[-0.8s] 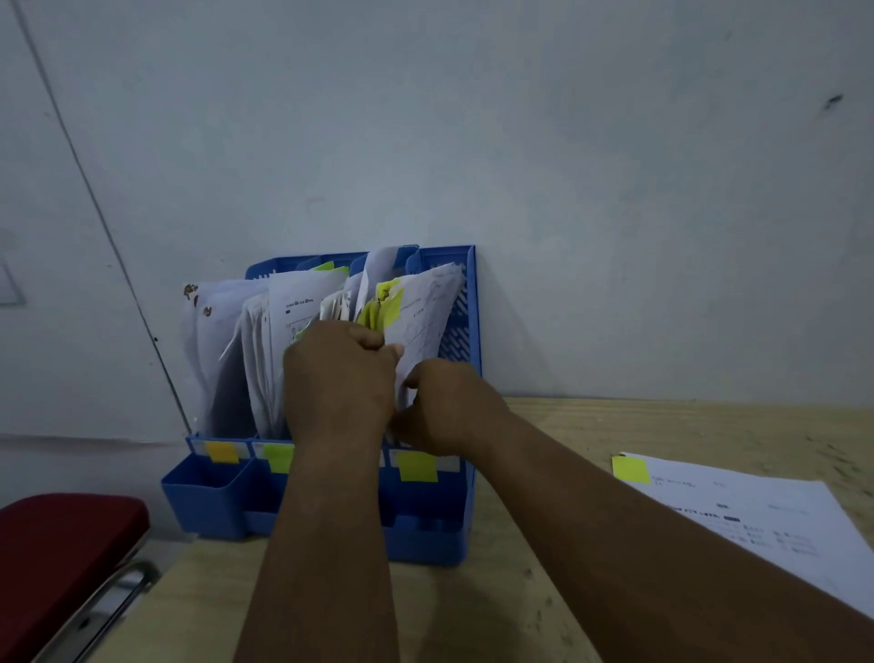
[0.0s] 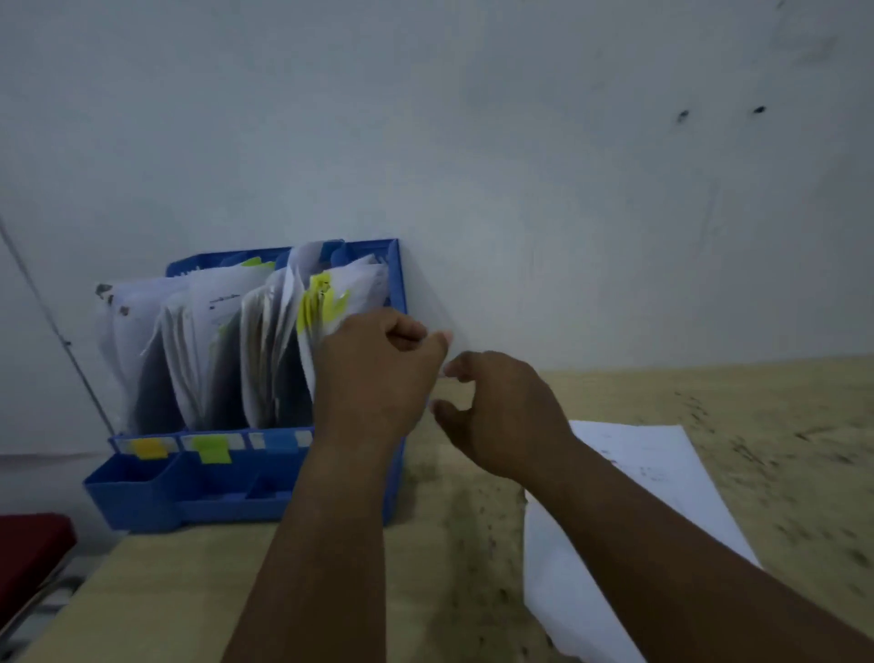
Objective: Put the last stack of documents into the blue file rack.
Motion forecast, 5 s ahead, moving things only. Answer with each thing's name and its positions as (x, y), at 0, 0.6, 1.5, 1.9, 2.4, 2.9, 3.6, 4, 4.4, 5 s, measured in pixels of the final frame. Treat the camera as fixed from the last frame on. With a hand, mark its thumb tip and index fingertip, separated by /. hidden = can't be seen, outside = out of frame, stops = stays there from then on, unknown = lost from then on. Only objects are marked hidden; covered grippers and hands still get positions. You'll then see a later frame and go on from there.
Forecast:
white document stack with yellow sticky note: (639, 517) (639, 517) (636, 534) (632, 522) (650, 505) (599, 468) (553, 383) (517, 365) (408, 286) (322, 291)
left hand: (444, 323)/(431, 344) (541, 505)/(529, 496) (547, 512)/(540, 508) (545, 514)/(539, 508) (537, 518)/(539, 510) (521, 499)/(530, 495) (511, 451)/(501, 442) (467, 399)/(488, 394) (339, 342)/(372, 332) (270, 328)/(285, 301)
right hand: (429, 402)/(443, 367) (550, 570)/(578, 553) outside/(559, 582) (574, 600)/(600, 609) (574, 540)/(579, 529) (548, 545)/(563, 514) (597, 451)/(612, 416) (572, 438)/(586, 397) (461, 411)/(493, 346) (304, 339)/(333, 309)

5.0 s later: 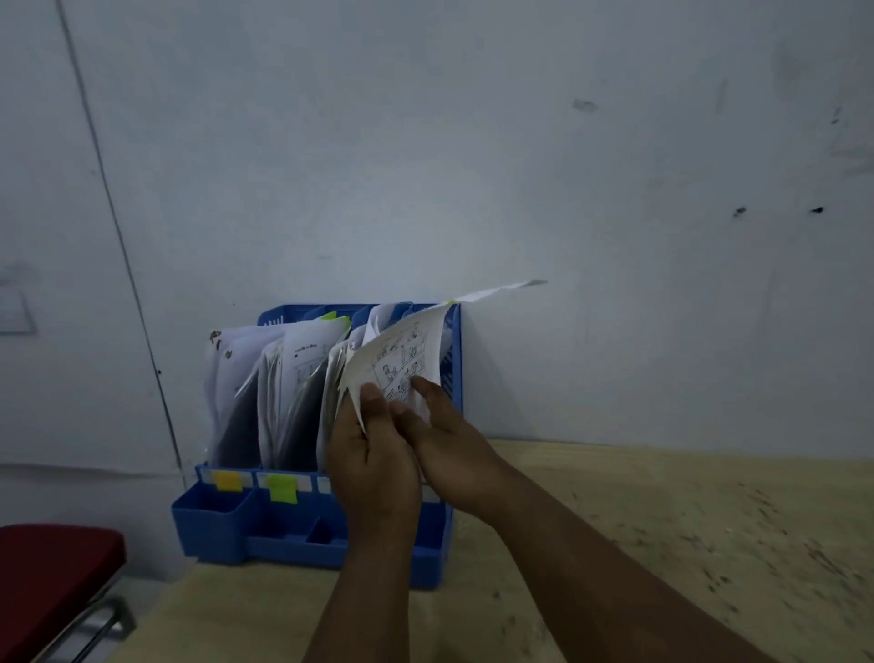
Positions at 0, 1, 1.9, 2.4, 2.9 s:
white document stack with yellow sticky note: (407, 355) (422, 333) (420, 349) (409, 369) (409, 380)
left hand: (366, 387)/(382, 365) (428, 416)/(431, 424) (371, 417)/(390, 419) (376, 368)/(384, 372) (397, 387)/(377, 376)
right hand: (388, 397)/(408, 369) (395, 333)/(436, 287) (389, 396)/(418, 364) (380, 431)/(397, 419) (385, 437)/(399, 403)

